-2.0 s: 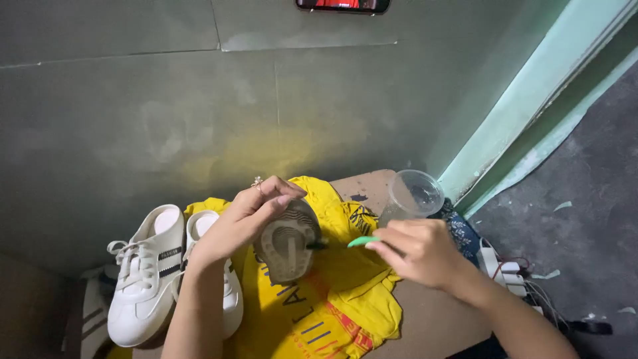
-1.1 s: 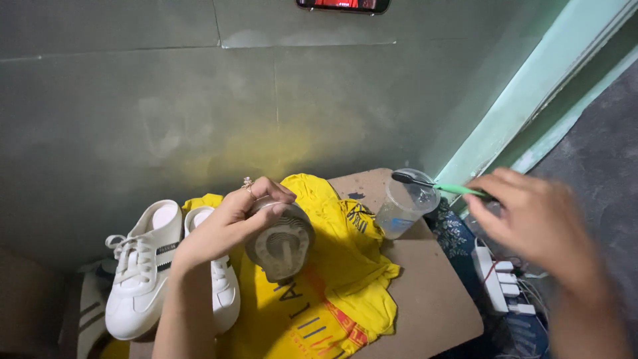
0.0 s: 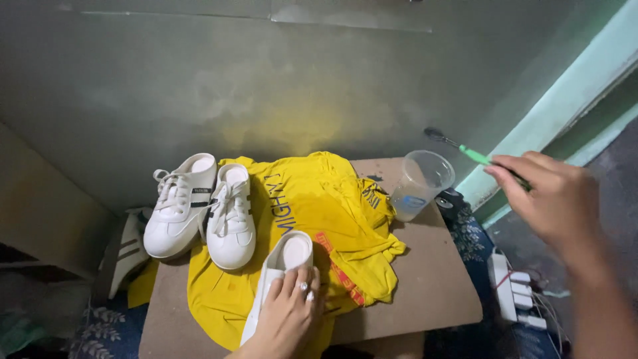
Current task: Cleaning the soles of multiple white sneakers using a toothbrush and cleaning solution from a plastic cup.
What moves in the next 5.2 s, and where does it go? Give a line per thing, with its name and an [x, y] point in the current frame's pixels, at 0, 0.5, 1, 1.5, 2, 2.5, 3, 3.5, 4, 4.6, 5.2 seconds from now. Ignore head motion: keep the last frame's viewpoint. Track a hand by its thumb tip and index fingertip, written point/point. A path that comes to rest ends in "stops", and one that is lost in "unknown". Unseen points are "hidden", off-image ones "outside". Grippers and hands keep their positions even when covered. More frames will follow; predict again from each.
white sneaker with grey sole: [278, 289] [287, 283] [291, 278] [297, 247] [298, 246] [303, 248] [300, 251] [302, 244] [300, 241] stops
green and black toothbrush: [477, 158] [497, 165] [450, 195] [369, 210] [346, 211] [334, 235] [344, 219] [339, 219] [335, 220] [339, 216] [452, 169]
left hand: [320, 293]/[315, 268] [313, 280]/[300, 244] [307, 271]/[301, 277] [292, 204]/[291, 211] [298, 188]/[282, 208] [293, 196]/[291, 217] [297, 199]/[288, 217] [297, 199]/[289, 216] stops
right hand: [491, 170]/[494, 160] [504, 191]/[505, 181] [457, 213]/[456, 210] [378, 215]/[371, 218] [352, 219]/[350, 224] [340, 240]/[336, 239] [350, 226]/[347, 234] [343, 229]/[341, 239] [336, 230]/[338, 242] [342, 224]/[341, 236] [467, 175]/[471, 179]

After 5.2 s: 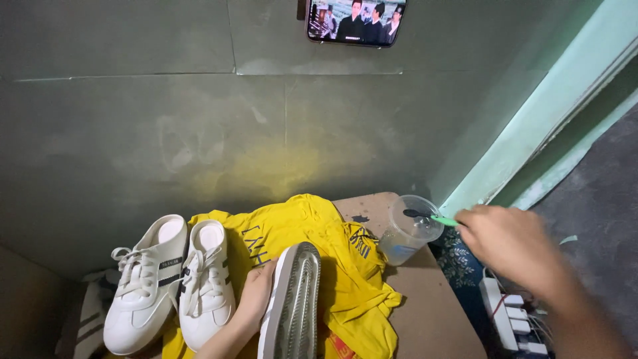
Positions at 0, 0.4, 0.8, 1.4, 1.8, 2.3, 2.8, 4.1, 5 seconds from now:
green and black toothbrush: [445, 220] [409, 226] [456, 207] [472, 224] [426, 252] [316, 270] [327, 270] [321, 269] [326, 261]
left hand: [277, 258]/[272, 282] [276, 258]/[268, 283] [273, 256]/[288, 276] [275, 257]/[287, 276] [276, 253]/[280, 282] [278, 256]/[290, 268] [276, 251]/[279, 279] stops
right hand: [461, 228]/[464, 230] [415, 225]/[416, 226] [484, 222]/[476, 207] [485, 252]/[484, 234] [435, 279]/[425, 270] [327, 284]/[317, 262] [337, 284]/[328, 260] [326, 282]/[317, 266] [333, 274]/[324, 258]

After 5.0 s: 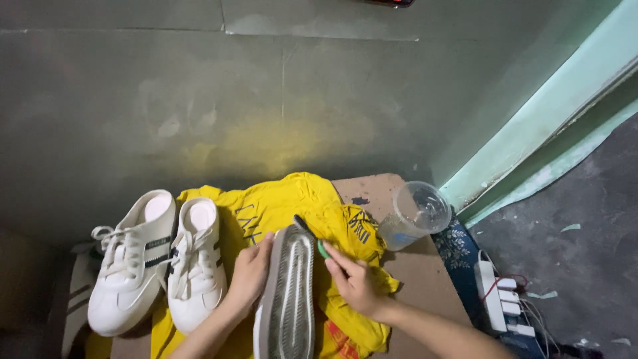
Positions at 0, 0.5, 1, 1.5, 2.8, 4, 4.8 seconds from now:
white sneaker with grey sole: [285, 294] [311, 302] [311, 302] [311, 302] [292, 294] stops
green and black toothbrush: [323, 248] [329, 246] [329, 251] [338, 242] [328, 254] [321, 283] [326, 273]
left hand: [271, 234]/[271, 263] [284, 252]/[280, 219] [256, 199]/[254, 165] [298, 235]/[287, 203] [283, 232]/[283, 260] [285, 232]/[277, 265] [285, 234]/[277, 266]
right hand: [329, 263]/[321, 245] [332, 263]/[327, 244] [332, 264]/[325, 246] [342, 254]/[337, 241] [331, 268]/[325, 245] [327, 292]/[328, 297] [333, 286]/[322, 271]

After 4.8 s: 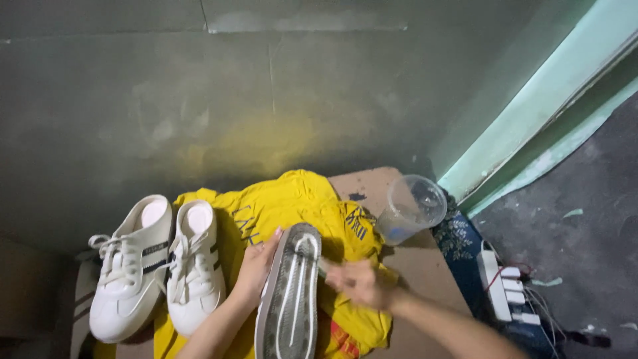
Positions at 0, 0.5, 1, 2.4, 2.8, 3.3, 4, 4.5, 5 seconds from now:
green and black toothbrush: [322, 268] [320, 266] [387, 244] [425, 229] [411, 226] [420, 219] [440, 208] [453, 229] [476, 219]
left hand: [282, 231]/[274, 264] [280, 232]/[274, 264] [279, 232]/[283, 260] [278, 233]/[287, 251] [280, 234]/[289, 257] [281, 234]/[294, 250] [280, 235]/[289, 255] [284, 234]/[297, 249] [289, 216]/[282, 240]
right hand: [330, 281]/[318, 266] [326, 276]/[317, 273] [391, 266]/[388, 234] [338, 345]/[315, 334] [424, 245]/[428, 225] [440, 207]/[434, 204] [498, 224]/[461, 208] [480, 260]/[468, 234] [495, 245]/[489, 221]

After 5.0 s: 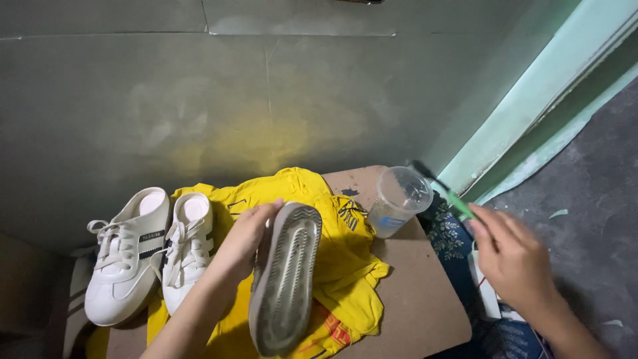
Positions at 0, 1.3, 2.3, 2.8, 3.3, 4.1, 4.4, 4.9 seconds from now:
white sneaker with grey sole: [285, 277] [260, 228] [255, 235] [260, 233] [262, 230] [271, 233] [270, 236] [265, 237]
green and black toothbrush: [458, 202] [421, 205] [338, 222] [327, 221] [324, 234] [312, 245] [326, 237] [325, 252]
left hand: [283, 200]/[276, 223] [251, 167]/[240, 196] [258, 175]/[236, 200] [259, 171]/[253, 200] [257, 168]/[254, 197] [263, 183]/[258, 214] [264, 187]/[247, 214] [257, 188]/[242, 210]
right hand: [476, 228]/[470, 206] [436, 225]/[433, 204] [355, 224]/[354, 212] [345, 230]/[347, 217] [339, 239]/[343, 236] [321, 248]/[332, 248] [334, 241]/[346, 236] [332, 255]/[341, 252]

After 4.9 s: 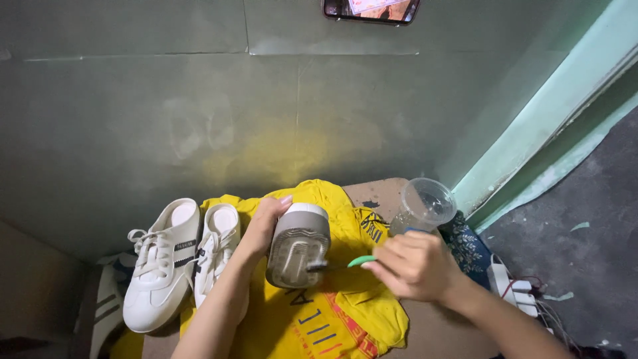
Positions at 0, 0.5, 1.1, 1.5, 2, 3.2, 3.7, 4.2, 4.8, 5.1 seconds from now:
white sneaker with grey sole: [298, 246] [299, 246] [297, 246] [296, 243] [296, 243] [299, 245] [301, 243] [290, 259] [276, 265] [275, 278]
green and black toothbrush: [361, 260] [358, 268] [371, 253] [355, 264] [358, 259] [357, 269] [454, 231] [425, 214] [437, 203] [471, 207]
left hand: [291, 199]/[276, 220] [291, 198]/[277, 221] [290, 198]/[275, 217] [289, 194]/[277, 220] [289, 193]/[279, 220] [293, 196]/[281, 222] [287, 196]/[282, 209] [279, 216]/[294, 236] [282, 227]/[281, 249] [287, 256]/[232, 256]
right hand: [364, 264]/[372, 261] [363, 270]/[371, 269] [368, 262]/[373, 257] [358, 266]/[374, 270] [359, 263]/[366, 260] [359, 272]/[365, 271] [472, 250]/[492, 250] [435, 212]/[441, 207] [460, 207]/[472, 207] [513, 223]/[505, 211]

